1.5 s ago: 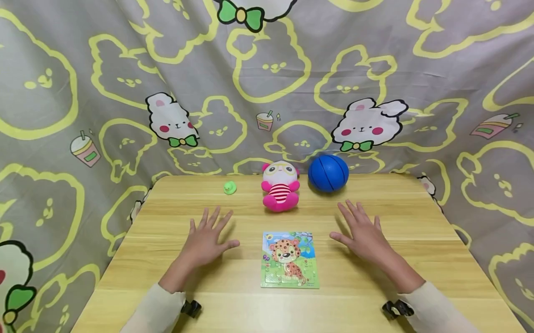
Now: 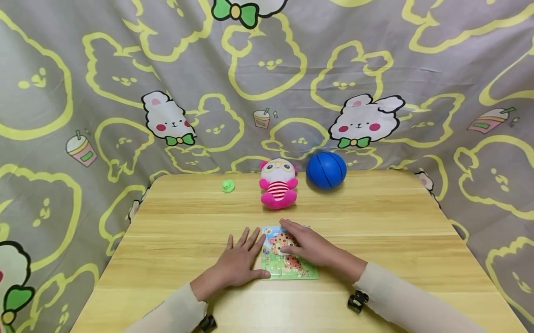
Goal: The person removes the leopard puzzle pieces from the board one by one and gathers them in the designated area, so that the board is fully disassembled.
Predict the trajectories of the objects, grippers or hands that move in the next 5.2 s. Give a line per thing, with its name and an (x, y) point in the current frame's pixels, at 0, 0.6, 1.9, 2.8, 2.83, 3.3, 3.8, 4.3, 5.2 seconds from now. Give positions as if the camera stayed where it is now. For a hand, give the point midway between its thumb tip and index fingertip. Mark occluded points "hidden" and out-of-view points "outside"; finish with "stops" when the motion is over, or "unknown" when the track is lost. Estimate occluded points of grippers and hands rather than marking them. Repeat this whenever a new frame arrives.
right hand: (281, 235) (274, 232) (271, 232) (269, 231) (269, 231) (269, 231) (270, 230) (274, 228) (272, 225)

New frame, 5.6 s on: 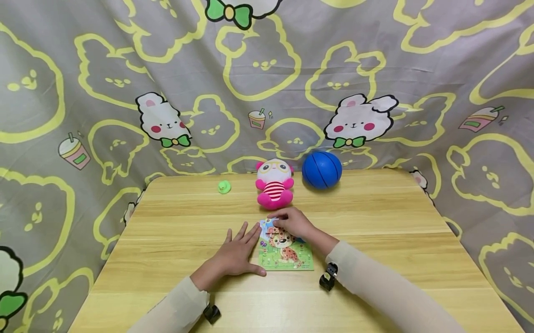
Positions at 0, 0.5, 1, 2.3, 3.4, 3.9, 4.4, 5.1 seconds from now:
puzzle piece with sun and leopard ear: (270, 227) (277, 223) (294, 220) (325, 219) stops
right hand: (271, 221) (277, 217) (295, 215) (326, 213) (326, 213) (321, 214) (297, 222) (275, 232)

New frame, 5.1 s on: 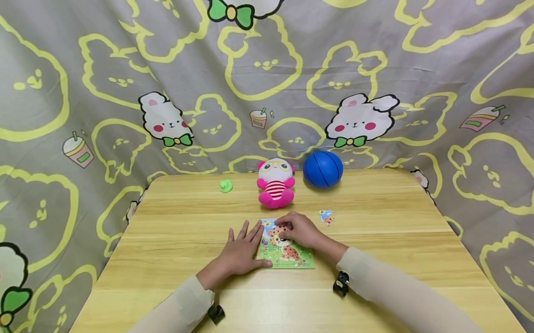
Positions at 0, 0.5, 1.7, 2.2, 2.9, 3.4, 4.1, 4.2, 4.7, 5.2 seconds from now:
puzzle piece with spotted leopard forehead: (283, 228) (283, 228) (285, 226) (285, 226) (285, 226) (286, 224) (299, 220) (303, 221) (323, 220) (339, 216)
right hand: (276, 231) (277, 234) (280, 228) (282, 226) (284, 224) (284, 222) (300, 219) (303, 219) (324, 216) (341, 213)

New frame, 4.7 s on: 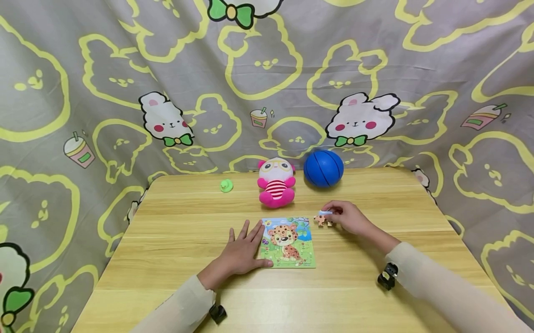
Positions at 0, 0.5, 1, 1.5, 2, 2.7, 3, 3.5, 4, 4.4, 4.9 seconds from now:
puzzle piece with spotted leopard forehead: (324, 219) (340, 215) (345, 214) stops
right hand: (325, 215) (341, 213) (346, 211) (347, 211) (346, 211) (343, 210) (335, 212) (318, 217) (303, 226) (295, 233) (293, 235)

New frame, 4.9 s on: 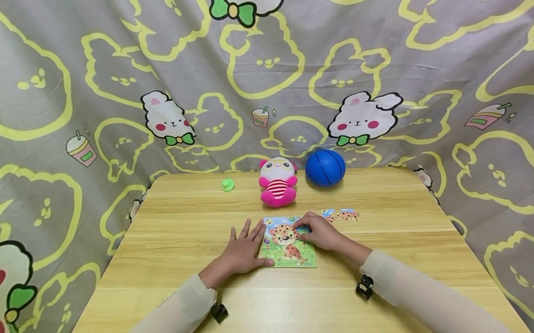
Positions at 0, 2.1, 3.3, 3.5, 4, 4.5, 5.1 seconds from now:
right hand: (295, 235) (296, 232) (296, 232) (296, 231) (295, 228) (299, 223) (308, 222)

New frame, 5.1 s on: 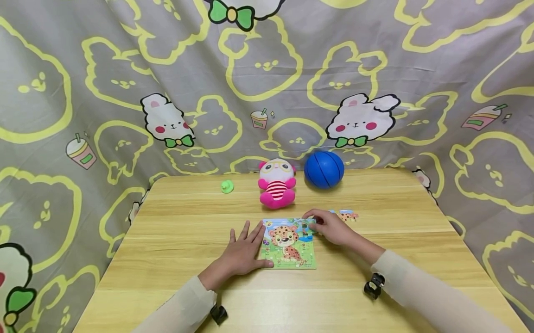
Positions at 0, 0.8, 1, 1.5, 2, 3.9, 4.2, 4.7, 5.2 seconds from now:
puzzle piece with blue sky and leaves: (309, 226) (338, 224) (351, 221) (365, 217) (366, 215) hidden hidden (366, 216) (366, 216)
right hand: (307, 223) (338, 220) (349, 217) (364, 211) (365, 210) (353, 209) (337, 213) (308, 224) (285, 234)

